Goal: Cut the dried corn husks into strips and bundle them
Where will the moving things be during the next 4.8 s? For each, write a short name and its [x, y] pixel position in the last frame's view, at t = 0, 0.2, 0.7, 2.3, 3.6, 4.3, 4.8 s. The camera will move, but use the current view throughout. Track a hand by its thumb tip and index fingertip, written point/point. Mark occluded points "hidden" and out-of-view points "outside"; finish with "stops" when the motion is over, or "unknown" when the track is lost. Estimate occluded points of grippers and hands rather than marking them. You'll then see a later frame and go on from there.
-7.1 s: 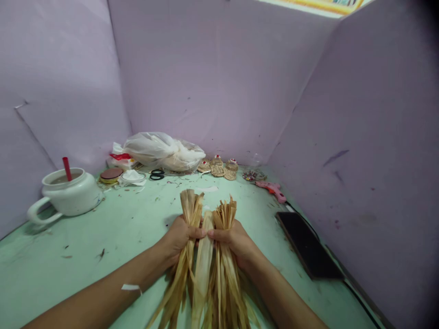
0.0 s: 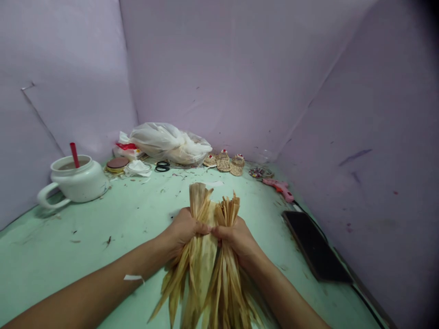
small bunch of wide dried corn husks: hidden [193, 249] [177, 225] [190, 249] hidden [186, 245] [192, 249]
large bundle of thin corn husk strips: [227, 260] [226, 261] [262, 253] [233, 264] [310, 243] [233, 258] [225, 265]
right hand: [211, 232]/[212, 224] [212, 232]/[208, 217] [249, 212]/[246, 207] [214, 228]/[212, 219] [303, 191]/[292, 196] [224, 219]/[221, 219] [208, 229]/[212, 227]

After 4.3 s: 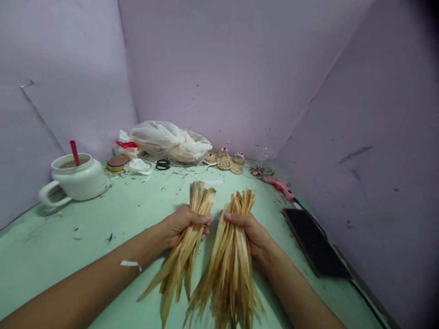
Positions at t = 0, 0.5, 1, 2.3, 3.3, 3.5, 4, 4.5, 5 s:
small bunch of wide dried corn husks: [187, 241] [193, 246] hidden [176, 223] [192, 240] [193, 240] [191, 240] [185, 228] [185, 232]
large bundle of thin corn husk strips: [233, 254] [226, 260] [230, 258] [225, 254] [225, 259] [228, 259] [230, 259] [236, 249] [227, 248]
right hand: [224, 216]/[222, 216] [208, 226]/[213, 224] [218, 221]/[219, 218] [209, 224]/[212, 218] [210, 224]/[212, 218] [213, 222]/[215, 217] [218, 221]/[209, 212] [227, 212]/[221, 204] [219, 216]/[215, 203]

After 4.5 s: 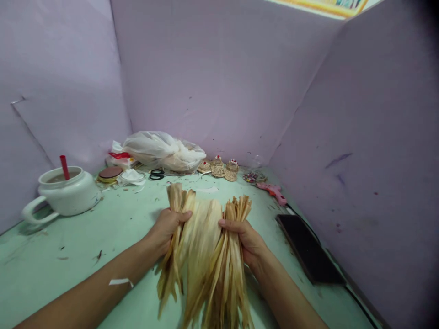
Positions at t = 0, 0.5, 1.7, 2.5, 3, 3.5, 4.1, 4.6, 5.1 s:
small bunch of wide dried corn husks: [178, 241] [177, 245] [186, 251] [187, 254] [187, 258] [172, 241] [178, 247] [185, 258] [184, 257]
large bundle of thin corn husk strips: [230, 260] [220, 260] [223, 264] [223, 264] [220, 267] [251, 259] [242, 261] [224, 269] [225, 268]
left hand: [194, 216]/[193, 211] [205, 214]/[203, 215] [204, 232]/[208, 222] [208, 238]/[206, 229] [211, 241]/[209, 230] [195, 220]/[195, 218] [202, 230]/[195, 228] [205, 241]/[203, 240] [205, 237]/[203, 234]
right hand: [220, 223]/[215, 213] [212, 227]/[208, 213] [209, 232]/[211, 225] [205, 236]/[204, 221] [208, 239]/[206, 230] [241, 217]/[240, 214] [228, 220]/[229, 215] [206, 236]/[210, 230] [210, 238]/[209, 228]

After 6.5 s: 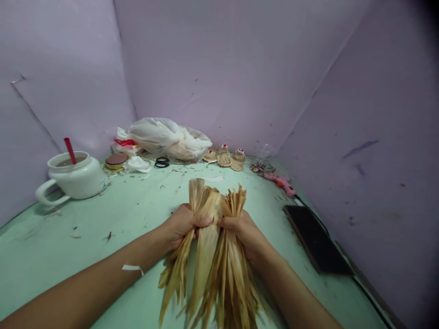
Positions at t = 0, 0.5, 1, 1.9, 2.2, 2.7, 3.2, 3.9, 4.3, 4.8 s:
small bunch of wide dried corn husks: [191, 241] [179, 225] [178, 221] [187, 240] [188, 240] [182, 227] [163, 212] [187, 235] [189, 239] [193, 243]
large bundle of thin corn husk strips: [230, 253] [260, 245] [298, 240] [227, 254] [222, 255] [233, 248] [258, 240] [235, 250] stops
left hand: [216, 222]/[210, 219] [204, 206]/[198, 205] [199, 203]/[191, 203] [211, 229]/[208, 228] [209, 229]/[207, 228] [204, 206]/[201, 209] [187, 193]/[183, 194] [208, 207]/[212, 214] [212, 213]/[212, 220] [218, 221]/[219, 221]
right hand: [218, 225]/[213, 213] [261, 203]/[259, 197] [281, 195]/[268, 184] [213, 227]/[209, 215] [212, 228]/[209, 218] [226, 213]/[229, 210] [246, 204]/[245, 198] [228, 215]/[225, 209] [223, 211]/[224, 204] [219, 213]/[222, 210]

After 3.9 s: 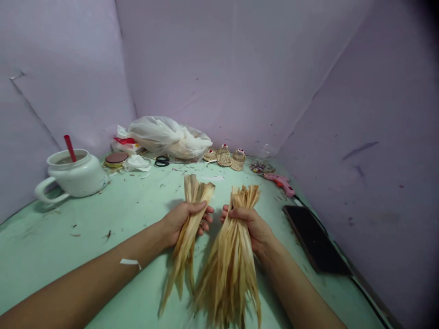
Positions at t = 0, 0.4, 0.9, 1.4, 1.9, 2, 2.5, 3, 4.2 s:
small bunch of wide dried corn husks: [187, 234] [189, 237] [193, 241] [191, 241] [189, 234] [189, 235] [187, 231] [185, 230] [190, 234]
large bundle of thin corn husk strips: [235, 249] [232, 249] [231, 249] [234, 246] [231, 249] [228, 253] [230, 253] [229, 248] [226, 253]
left hand: [209, 206]/[212, 213] [212, 212]/[212, 220] [218, 220]/[219, 220] [219, 227]/[213, 224] [214, 216]/[210, 216] [215, 217]/[209, 218] [214, 213]/[206, 215] [210, 209]/[199, 216] [215, 220]/[208, 221]
right hand: [228, 215]/[225, 208] [223, 211]/[224, 204] [219, 212]/[222, 209] [223, 210]/[228, 208] [215, 214]/[218, 212] [211, 221]/[211, 218] [218, 214]/[216, 210] [217, 218]/[212, 205] [216, 225]/[213, 217]

